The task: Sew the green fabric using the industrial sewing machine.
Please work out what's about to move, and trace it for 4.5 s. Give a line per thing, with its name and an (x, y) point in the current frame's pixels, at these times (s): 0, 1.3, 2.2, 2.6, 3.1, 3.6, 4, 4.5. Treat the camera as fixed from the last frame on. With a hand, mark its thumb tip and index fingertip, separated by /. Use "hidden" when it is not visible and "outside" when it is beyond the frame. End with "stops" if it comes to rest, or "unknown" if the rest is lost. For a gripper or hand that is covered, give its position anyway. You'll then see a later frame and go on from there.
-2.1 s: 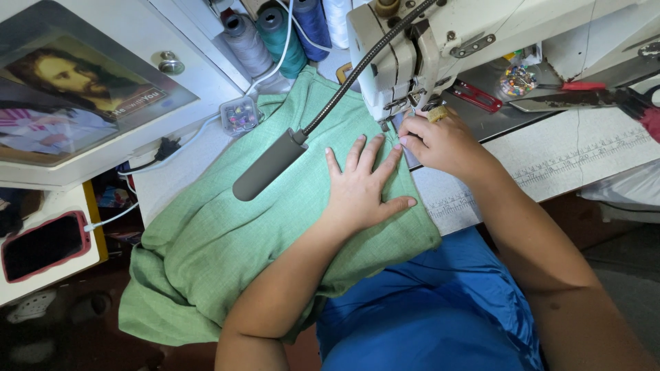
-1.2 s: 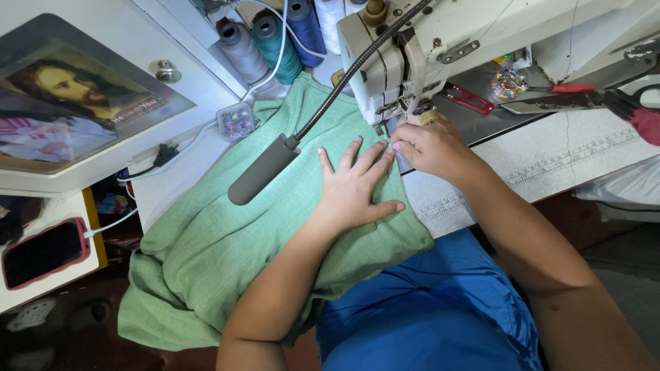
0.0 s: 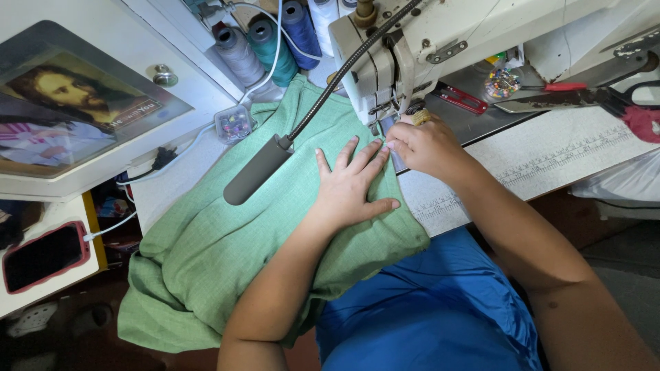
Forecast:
left hand: (395, 206)/(388, 151) (394, 198)/(386, 145) (396, 197)/(386, 145) (397, 194)/(385, 143) (394, 190)/(383, 140) (393, 185)/(383, 138) stops
right hand: (392, 144)/(393, 139) (392, 140)/(391, 133) (392, 139)/(393, 135) (391, 138)/(394, 132) (397, 133)/(400, 130) (399, 131)/(402, 129) (403, 126)/(405, 123) (462, 112)/(461, 111)

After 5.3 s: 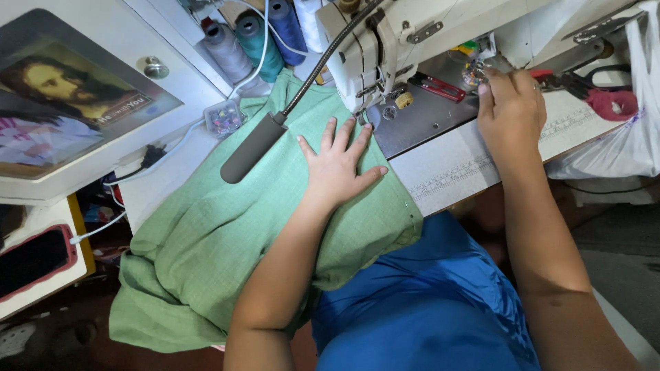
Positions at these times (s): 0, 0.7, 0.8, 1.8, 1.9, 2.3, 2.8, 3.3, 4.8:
left hand: (385, 168)/(369, 126) (384, 170)/(369, 128) (384, 170)/(370, 128) (382, 173)/(365, 143) stops
right hand: (488, 87)/(488, 71) (418, 221)/(401, 212) (416, 223)/(400, 214) (410, 234)/(399, 224) (409, 235)/(399, 225) (410, 231)/(398, 225) (409, 228)/(399, 224) stops

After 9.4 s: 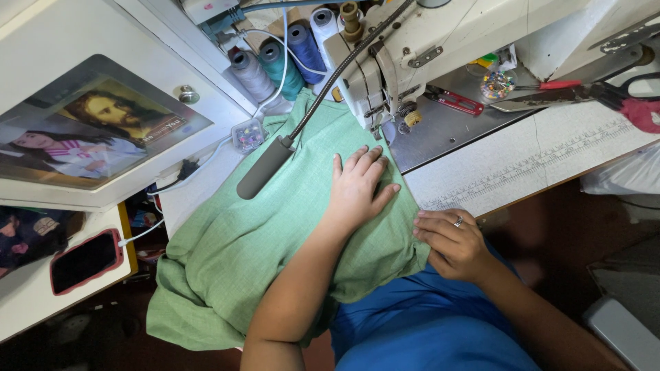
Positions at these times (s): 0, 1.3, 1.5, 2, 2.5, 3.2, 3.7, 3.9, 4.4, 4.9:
right hand: (419, 238)/(416, 237) (423, 238)/(418, 239) (421, 237)/(414, 237) (422, 235)/(413, 232) (420, 237)/(411, 232) (436, 235)/(423, 226) (432, 236)/(418, 227) stops

